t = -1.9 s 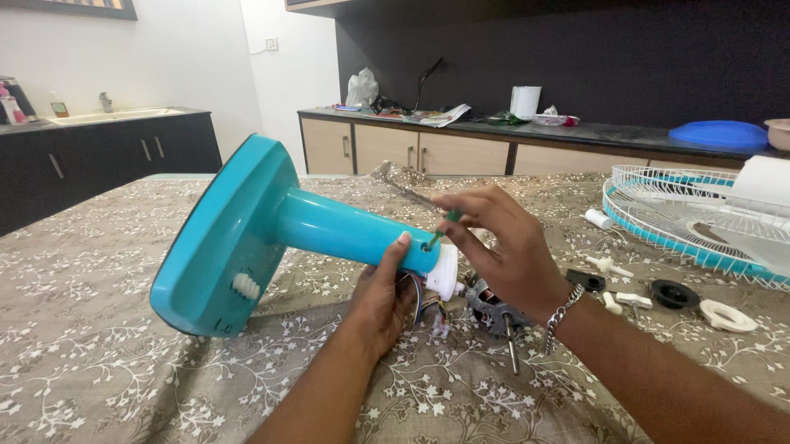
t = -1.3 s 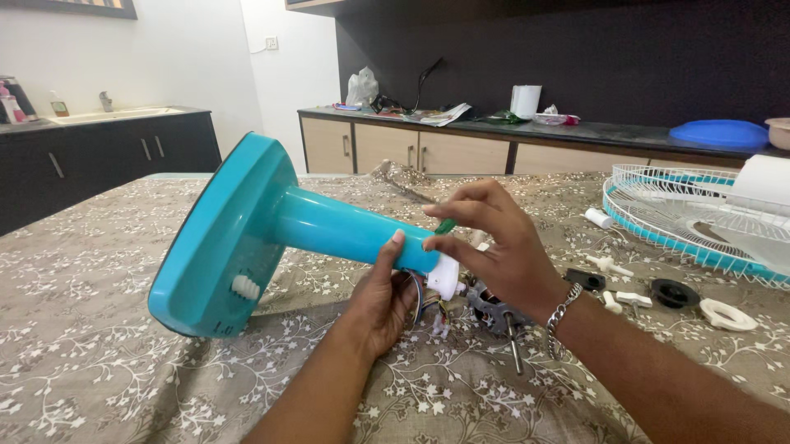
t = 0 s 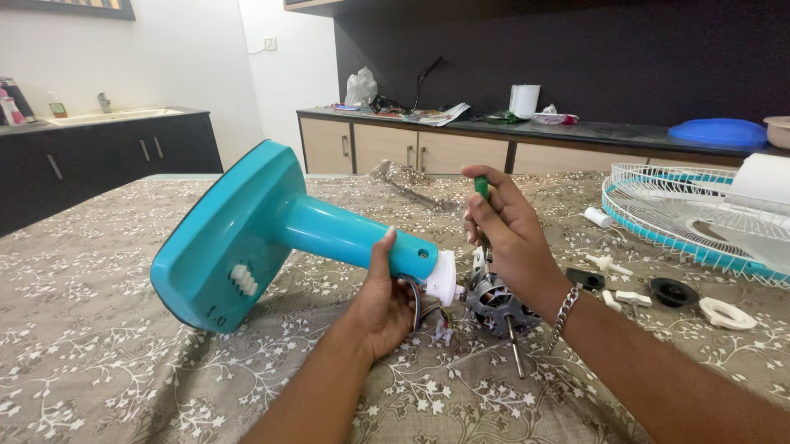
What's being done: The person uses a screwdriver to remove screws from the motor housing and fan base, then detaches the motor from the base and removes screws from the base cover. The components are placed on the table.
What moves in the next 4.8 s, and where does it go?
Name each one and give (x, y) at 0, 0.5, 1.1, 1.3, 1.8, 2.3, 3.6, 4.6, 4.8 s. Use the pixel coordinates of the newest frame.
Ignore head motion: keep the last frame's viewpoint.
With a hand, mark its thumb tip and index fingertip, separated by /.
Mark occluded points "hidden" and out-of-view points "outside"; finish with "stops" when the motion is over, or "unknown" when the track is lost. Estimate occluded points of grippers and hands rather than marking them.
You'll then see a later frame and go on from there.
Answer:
teal fan base with neck: (265, 231) (279, 235) (274, 233) (273, 231) (266, 230) (261, 230) (288, 231) stops
green-handled screwdriver: (483, 203) (478, 203) (477, 201) (475, 201) (478, 214) (440, 251) (453, 237) (482, 222) (475, 225)
left hand: (389, 231)/(429, 252) (418, 247)/(427, 265) (417, 245)/(428, 263) (419, 244)/(428, 261) (390, 233)/(430, 262) (395, 236)/(420, 253) (315, 211)/(385, 213) (439, 242)/(439, 218) (424, 241)/(423, 226)
right hand: (474, 200)/(463, 178) (468, 207)/(458, 182) (468, 208)/(459, 183) (466, 209)/(457, 184) (449, 219)/(443, 213) (420, 262)/(429, 244) (423, 244)/(423, 242) (445, 230)/(435, 234) (440, 233)/(431, 237)

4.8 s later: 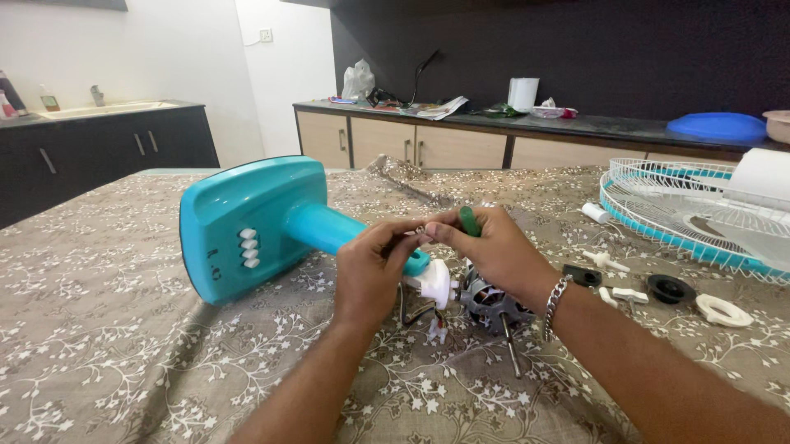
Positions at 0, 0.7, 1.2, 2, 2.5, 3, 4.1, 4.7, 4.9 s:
green-handled screwdriver: (469, 222) (458, 236) (450, 254) (469, 233) (448, 253) (451, 254) (464, 232) (448, 239) (453, 235)
left hand: (418, 239)/(416, 223) (406, 245)/(404, 231) (407, 251)/(408, 231) (405, 243)/(397, 215) (406, 237)/(400, 215) (404, 238)/(411, 238) (405, 235)/(412, 233) (403, 239)/(387, 214) (401, 238)/(378, 215)
right hand: (434, 230)/(425, 234) (432, 245)/(428, 240) (428, 256)/(419, 244) (435, 234)/(427, 240) (427, 251)/(422, 251) (425, 255)/(420, 247) (435, 229)/(445, 253) (421, 245)/(430, 233) (420, 247)/(437, 227)

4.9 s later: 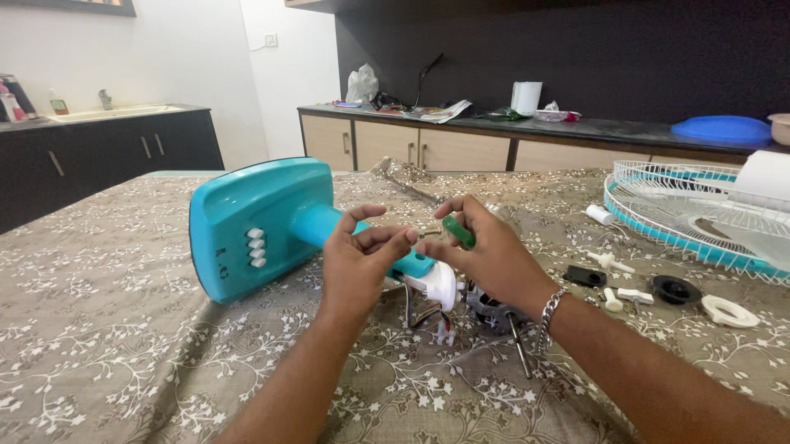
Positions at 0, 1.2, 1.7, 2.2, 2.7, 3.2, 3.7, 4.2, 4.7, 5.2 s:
green-handled screwdriver: (459, 232) (459, 226) (464, 221) (464, 224) (469, 227) (464, 232) (472, 227) (472, 229) (475, 229) (478, 227)
small metal nut: (418, 234) hidden hidden hidden hidden hidden hidden hidden (432, 241) (436, 237)
left hand: (407, 234)/(384, 212) (406, 233)/(370, 218) (405, 233)/(368, 221) (405, 232)/(368, 219) (418, 242)/(418, 229) (411, 233)/(401, 247) (416, 238)/(408, 244) (413, 239)/(408, 246) (418, 246)/(413, 250) (420, 246)/(423, 257)
right hand: (426, 244)/(442, 223) (424, 252)/(443, 215) (426, 248)/(445, 215) (433, 230)/(435, 236) (434, 239)/(430, 239) (429, 254)/(426, 243) (431, 250)/(431, 240) stops

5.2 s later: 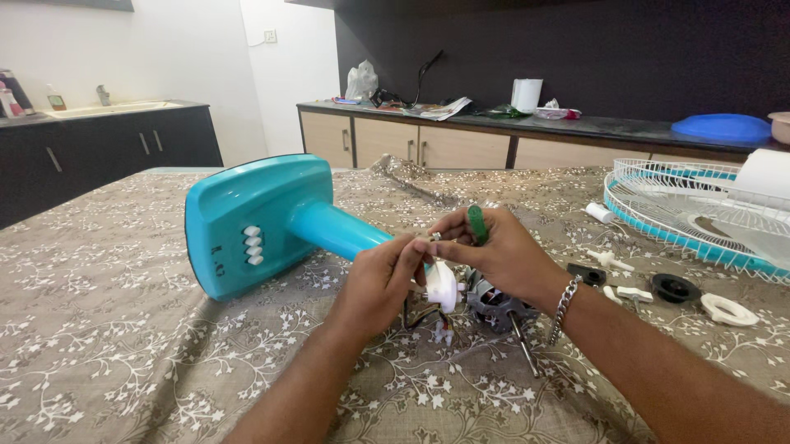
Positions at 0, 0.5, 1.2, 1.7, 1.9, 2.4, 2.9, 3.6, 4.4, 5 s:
teal fan base with neck: (281, 226) (281, 226) (281, 226) (281, 226) (281, 226) (284, 222) (239, 231) (253, 234) stops
green-handled screwdriver: (478, 226) (474, 235) (476, 237) (657, 234) (650, 251) (565, 239) (539, 251) (557, 243) stops
fan motor with white mount: (497, 303) (497, 303) (497, 303) (497, 303) (497, 303) (497, 303) (508, 284) (505, 281) (501, 276) (495, 286)
long metal bolt: (428, 239) (424, 241) (434, 223) hidden hidden hidden hidden hidden hidden hidden
left hand: (420, 244)/(422, 255) (414, 242)/(414, 244) (387, 219)/(384, 232) (318, 250)/(322, 216) (320, 250)/(322, 217) (365, 229)/(345, 247) (349, 229)/(330, 233) (442, 228)/(411, 191) (508, 316)/(481, 225) (397, 203)/(373, 197)
right hand: (431, 250)/(433, 244) (434, 252)/(428, 243) (455, 235)/(454, 223) (640, 250)/(662, 257) (638, 268)/(645, 259) (543, 242)/(541, 260) (507, 247)/(502, 253) (540, 234)/(512, 246) (540, 244)/(520, 259) (536, 244)/(515, 258)

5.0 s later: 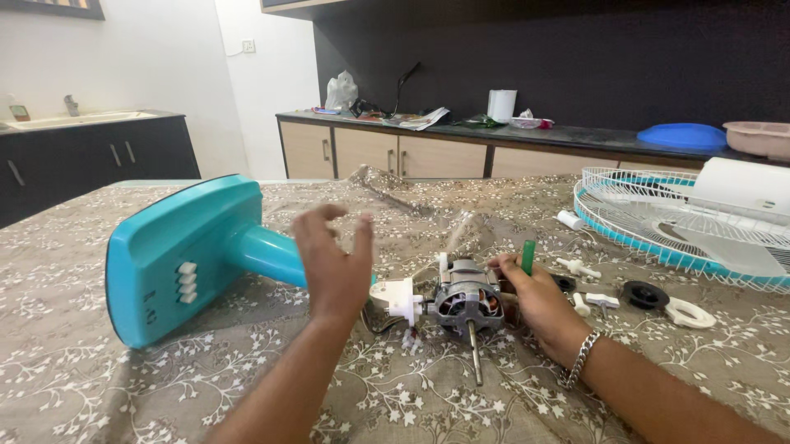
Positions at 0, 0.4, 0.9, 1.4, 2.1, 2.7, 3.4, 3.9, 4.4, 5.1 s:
teal fan base with neck: (217, 257) (219, 256) (198, 258) (221, 206) (507, 139) (644, 198) (574, 232) (444, 262) (434, 267) (438, 268)
green-handled screwdriver: (527, 258) (522, 262) (513, 264) (539, 241) (608, 234) (653, 308) (585, 283) (545, 269) (546, 271) (572, 254)
fan motor with white mount: (467, 300) (465, 301) (465, 301) (465, 301) (465, 301) (443, 299) (362, 234) (325, 251) (292, 256) (292, 256)
left hand: (368, 220)/(344, 214) (306, 250)/(250, 268) (308, 247)/(298, 251) (335, 241)/(309, 233) (452, 284)/(444, 195) (469, 320)/(506, 265) (384, 213)/(355, 227) (345, 233)/(322, 244) (349, 203)/(310, 205) (391, 244)/(367, 210)
right hand: (506, 257)/(486, 271) (497, 267)/(480, 267) (492, 262)/(477, 273) (513, 233)/(506, 259) (627, 136)/(540, 181) (684, 220)/(623, 237) (634, 215)/(571, 239) (531, 235)/(519, 250) (510, 259)/(503, 266) (581, 233)/(557, 244)

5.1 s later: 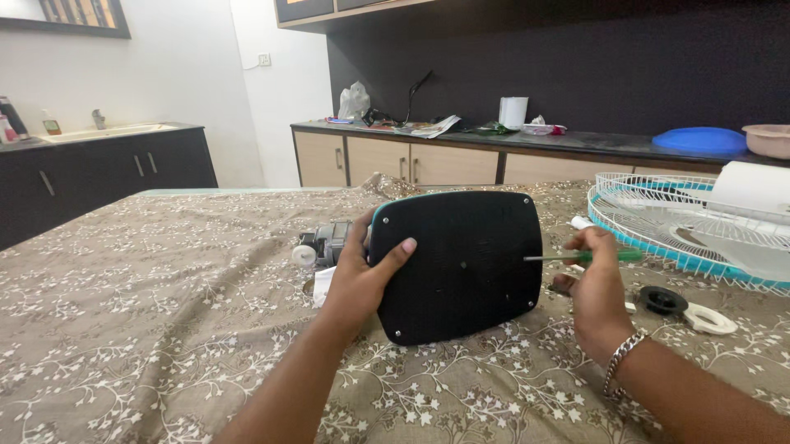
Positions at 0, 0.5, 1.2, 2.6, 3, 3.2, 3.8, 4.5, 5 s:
teal fan base with neck: (457, 265) (427, 258) (432, 270) (428, 280) stops
green-handled screwdriver: (590, 255) (474, 213) (429, 218) (419, 235) (417, 238) (418, 236) (415, 237) (397, 227) (384, 220)
left hand: (409, 243)/(384, 211) (388, 236)/(354, 202) (390, 231)/(373, 206) (389, 232)/(382, 210) (388, 231)/(380, 211) (389, 229)/(385, 214) (388, 228)/(383, 212) (382, 231)/(372, 210) (381, 227)/(380, 214)
right hand: (599, 234)/(574, 245) (446, 223)/(444, 217) (407, 223)/(412, 214) (391, 242)/(401, 227) (389, 242)/(399, 225) (389, 242)/(398, 226) (387, 245)/(395, 226) (385, 246)/(372, 226) (391, 232)/(376, 194)

